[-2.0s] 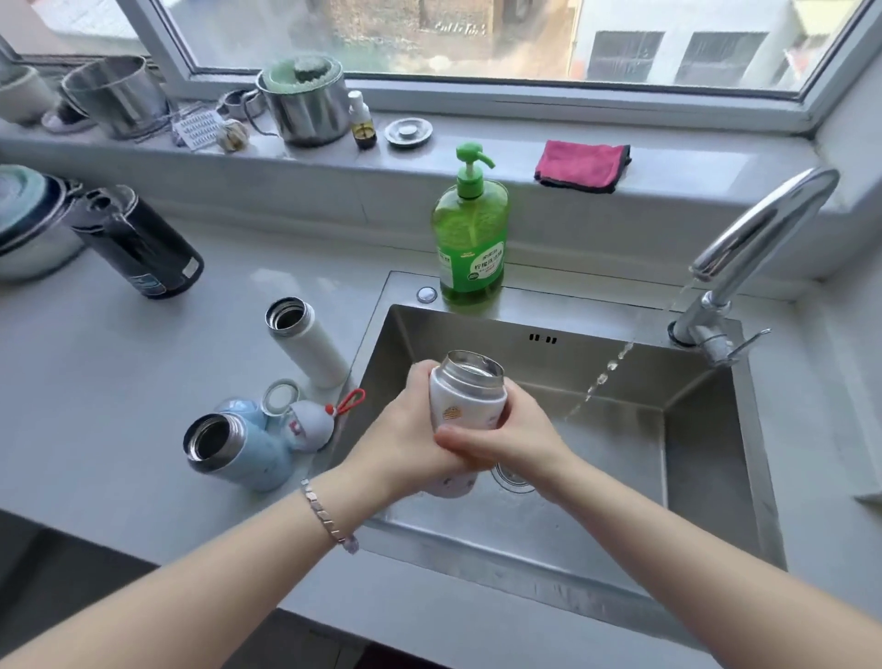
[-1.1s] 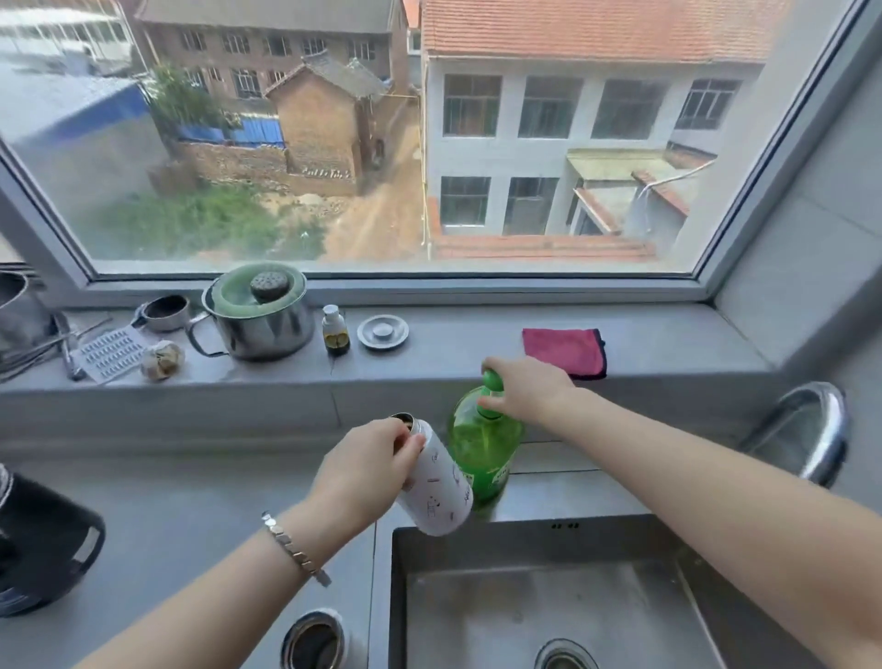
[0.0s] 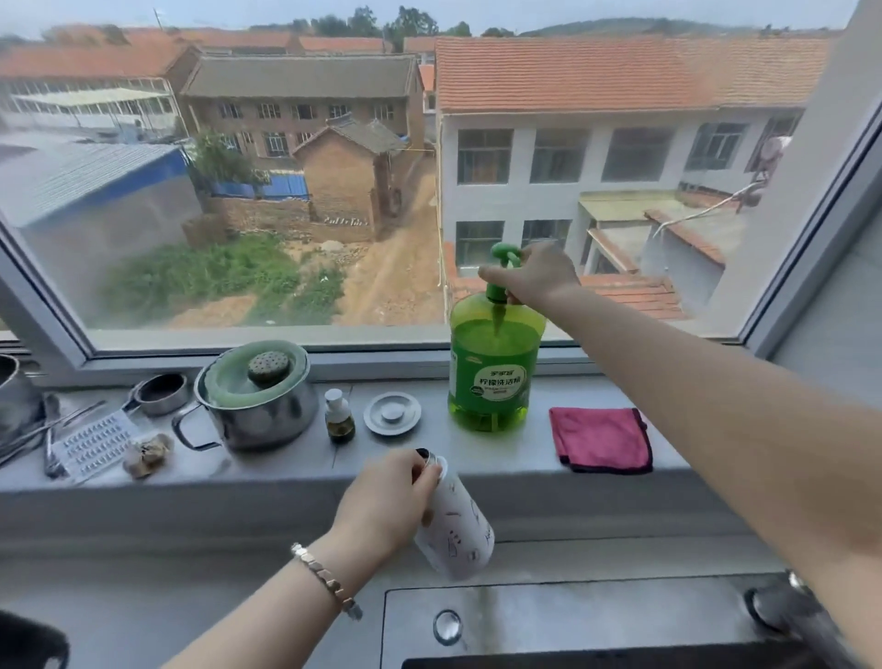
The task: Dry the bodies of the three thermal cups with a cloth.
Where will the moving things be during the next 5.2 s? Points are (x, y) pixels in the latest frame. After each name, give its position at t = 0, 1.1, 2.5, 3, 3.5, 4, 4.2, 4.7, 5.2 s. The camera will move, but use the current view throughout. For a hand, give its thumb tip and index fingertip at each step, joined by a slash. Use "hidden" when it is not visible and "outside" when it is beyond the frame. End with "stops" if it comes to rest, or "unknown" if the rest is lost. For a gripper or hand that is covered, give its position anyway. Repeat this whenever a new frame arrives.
white patterned thermal cup: (452, 520) outside outside outside outside outside outside outside outside
pink cloth with black trim: (601, 439) outside outside outside outside outside outside outside hidden
green dish soap pump bottle: (492, 359) (494, 390) stops
left hand: (436, 450)/(430, 484) outside outside outside unknown
right hand: (482, 266)/(499, 267) outside outside outside outside outside outside outside unknown

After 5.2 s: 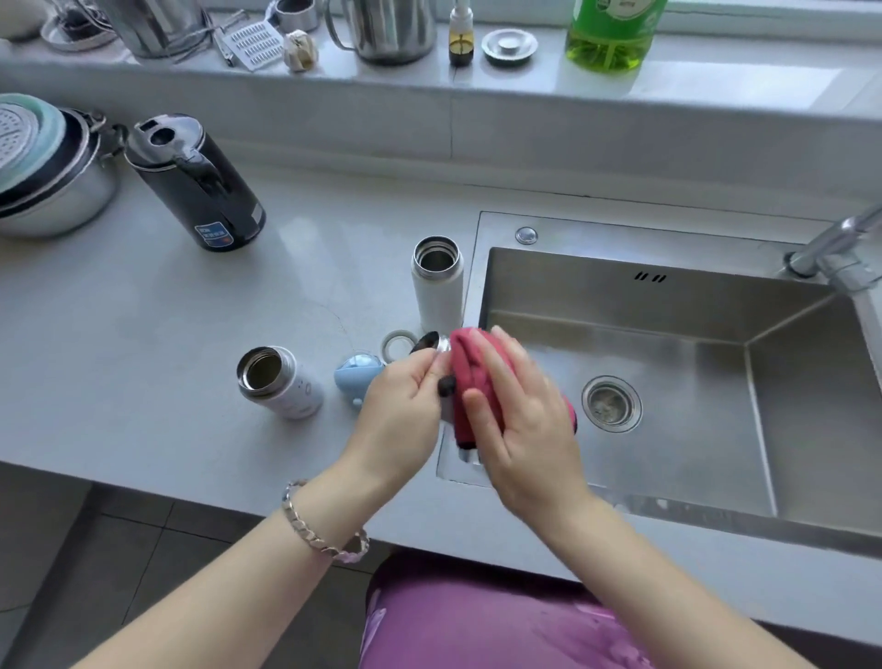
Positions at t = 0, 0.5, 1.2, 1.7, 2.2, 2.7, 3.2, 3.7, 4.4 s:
light blue thermal cup: (444, 379) (599, 402) (586, 304) (595, 305) (682, 370) (370, 426) (344, 430) (392, 398) (392, 398)
plain white thermal cup: (438, 283) (438, 283) (438, 283) (438, 283) (438, 283) (438, 283) (438, 283) (446, 278) (554, 297)
pink cloth with black trim: (478, 383) (579, 332) (600, 381) (591, 332) (570, 461) (551, 436) (544, 431) (599, 404) (564, 277)
left hand: (456, 343)/(456, 389) (561, 312)/(531, 349) (510, 270)/(501, 319) (535, 283)/(534, 331) (592, 303)/(576, 334) (373, 426)/(362, 444) (348, 440)/(334, 438) (460, 258)/(445, 255) (538, 274)/(536, 281)
right hand: (466, 382)/(458, 331) (569, 302)/(538, 329) (638, 310)/(603, 305) (540, 352)/(553, 301) (573, 370)/(564, 385) (545, 382)/(527, 400) (532, 381)/(524, 404) (601, 352)/(582, 376) (558, 240)/(525, 269)

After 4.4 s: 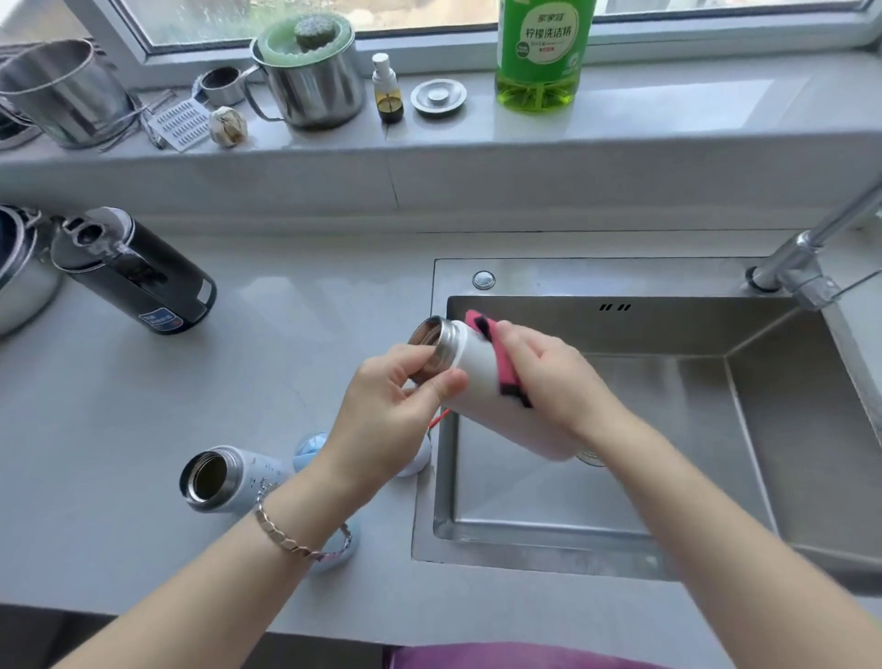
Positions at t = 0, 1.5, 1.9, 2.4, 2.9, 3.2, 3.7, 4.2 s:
plain white thermal cup: (489, 388) (482, 369) (484, 381) (558, 388) (530, 392) (549, 420) (542, 422) (561, 418)
pink cloth with black trim: (502, 359) (521, 461) (561, 438) (593, 426) (571, 386) (602, 402) (597, 419) (608, 430)
left hand: (466, 371)/(462, 383) (478, 335)/(445, 313) (520, 393)/(468, 332) (568, 459)/(495, 360) (560, 501)/(526, 431) (558, 538)/(531, 464) (545, 529)/(520, 466) (568, 508)/(571, 496)
right hand: (487, 324)/(463, 350) (524, 385)/(487, 377) (559, 399)/(543, 377) (539, 383)/(547, 364) (557, 381)/(604, 330) (630, 344)/(558, 345) (581, 361)/(557, 366) (590, 401)/(524, 384)

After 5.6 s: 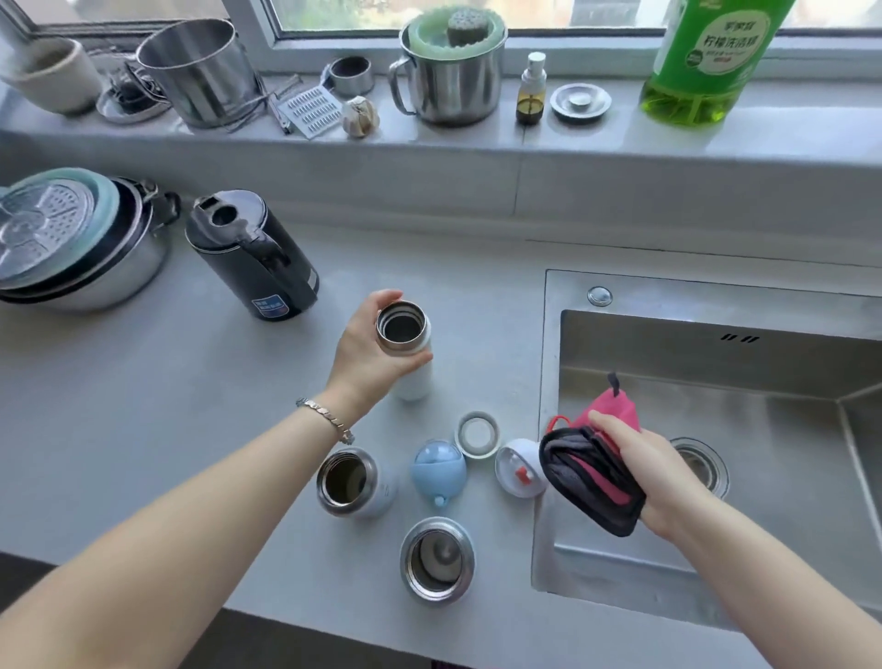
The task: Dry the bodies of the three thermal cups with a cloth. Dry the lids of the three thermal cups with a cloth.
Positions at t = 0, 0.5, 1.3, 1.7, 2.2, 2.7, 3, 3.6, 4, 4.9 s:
white domed lid with red loop: (521, 468) (521, 468) (650, 457) (728, 463) (566, 443) (458, 426) (497, 453) (487, 393) (278, 394) (311, 431)
pink cloth with black trim: (593, 462) (646, 480) (715, 472) (734, 499) (610, 427) (488, 408) (551, 469) (558, 391) (530, 440) (546, 448)
left hand: (435, 360)/(405, 297) (469, 382)/(455, 305) (682, 509)/(657, 400) (764, 544)/(721, 411) (605, 512)/(604, 392) (465, 467)/(478, 381) (477, 472)/(504, 395) (505, 446)/(508, 355) (314, 429)/(286, 370) (442, 431)/(439, 406)
right hand: (582, 412)/(575, 428) (640, 429)/(628, 442) (758, 422)/(673, 411) (732, 403)/(720, 392) (606, 424)/(568, 363) (475, 378)/(475, 372) (487, 375)/(486, 409) (524, 359)/(527, 360) (508, 409)/(511, 418) (527, 419)/(527, 424)

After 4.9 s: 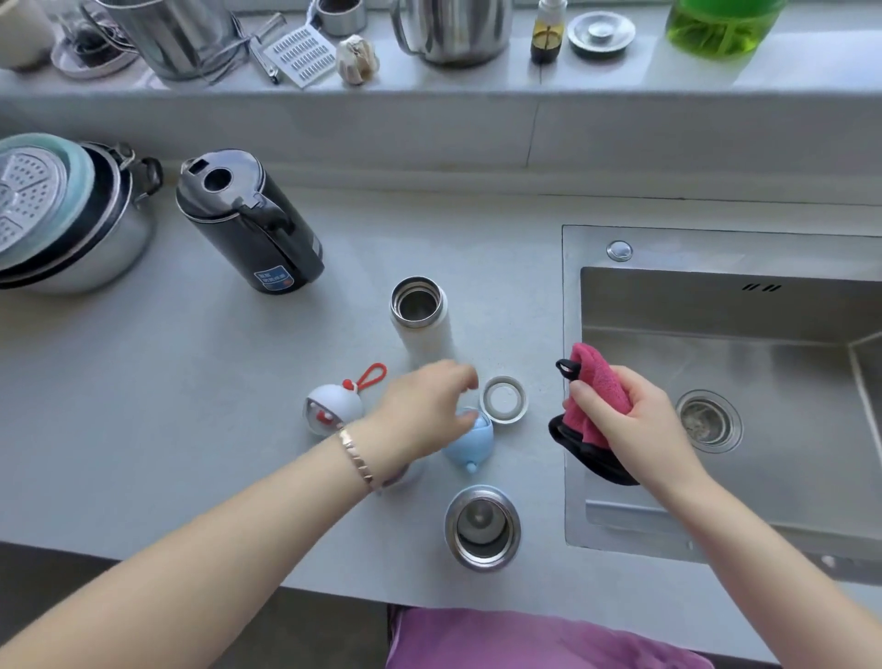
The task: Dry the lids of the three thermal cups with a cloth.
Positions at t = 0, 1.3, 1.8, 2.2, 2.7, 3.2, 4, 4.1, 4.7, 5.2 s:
light blue domed lid: (470, 441) (565, 403) (567, 365) (487, 377) (453, 400) hidden hidden hidden (447, 408) (447, 408)
flat white round lid: (503, 400) (503, 400) (503, 400) (503, 400) (503, 400) (510, 399) (584, 368) (590, 365) (612, 394) (597, 416)
pink cloth with black trim: (593, 411) (681, 431) (653, 429) (686, 435) (646, 422) (659, 402) (726, 349) (710, 360) (715, 451) (741, 430)
left hand: (478, 400)/(471, 374) (606, 479)/(582, 350) (580, 420)/(566, 311) (490, 413)/(500, 338) (435, 415)/(442, 388) (508, 408)/(509, 365) (616, 422)/(614, 338) (611, 428)/(620, 342) (614, 449)/(657, 361) (614, 471)/(626, 375)
right hand: (571, 383)/(570, 388) (593, 354)/(587, 329) (599, 336)/(579, 348) (630, 386)/(632, 378) (607, 396)/(611, 384) (626, 382)/(630, 370) (632, 326)/(597, 294) (614, 320)/(610, 297) (647, 352)/(613, 343) (658, 347)/(662, 370)

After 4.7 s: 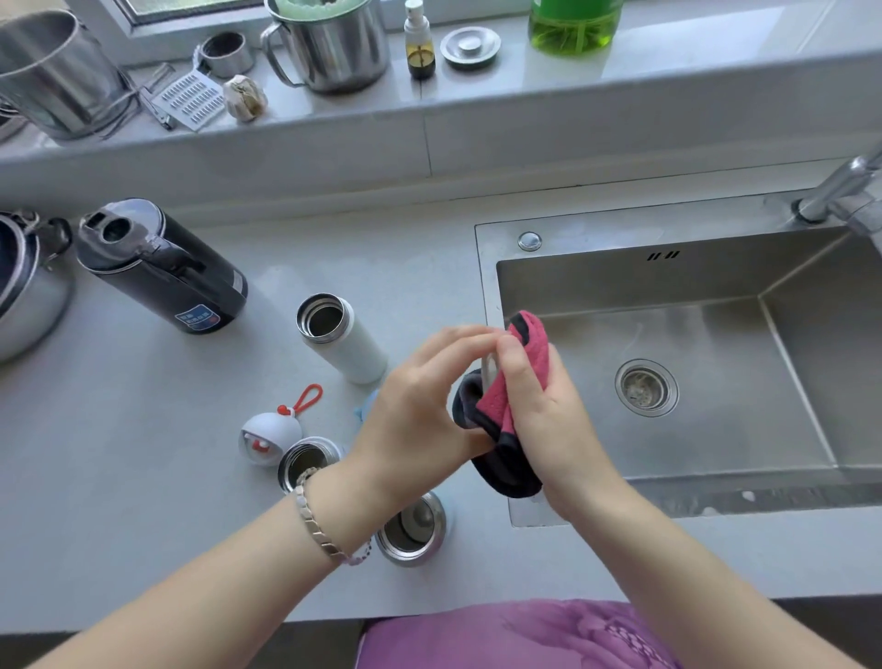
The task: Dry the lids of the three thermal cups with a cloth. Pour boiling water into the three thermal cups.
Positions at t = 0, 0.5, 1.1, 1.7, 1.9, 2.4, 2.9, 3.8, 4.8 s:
flat white round lid: (489, 372) (476, 395) (422, 391) (263, 493) (270, 495) hidden hidden (278, 487) (278, 487)
pink cloth with black trim: (507, 403) (539, 379) (489, 415) (473, 424) (465, 419) (614, 332) (763, 8) (667, 38) (667, 38)
left hand: (493, 423)/(514, 336) (492, 443)/(486, 353) (452, 439)/(427, 355) (286, 508)/(247, 478) (290, 513)/(251, 476) (471, 301)/(474, 292) (567, 160)/(569, 165) (207, 226)/(208, 225) (123, 381)/(129, 380)
right hand: (498, 328)/(484, 325) (518, 323)/(522, 343) (452, 382)/(452, 406) (464, 382)/(454, 396) (456, 383)/(448, 398) (612, 322)/(597, 314) (781, 13)/(746, 6) (405, 209)/(383, 224) (158, 276)/(165, 272)

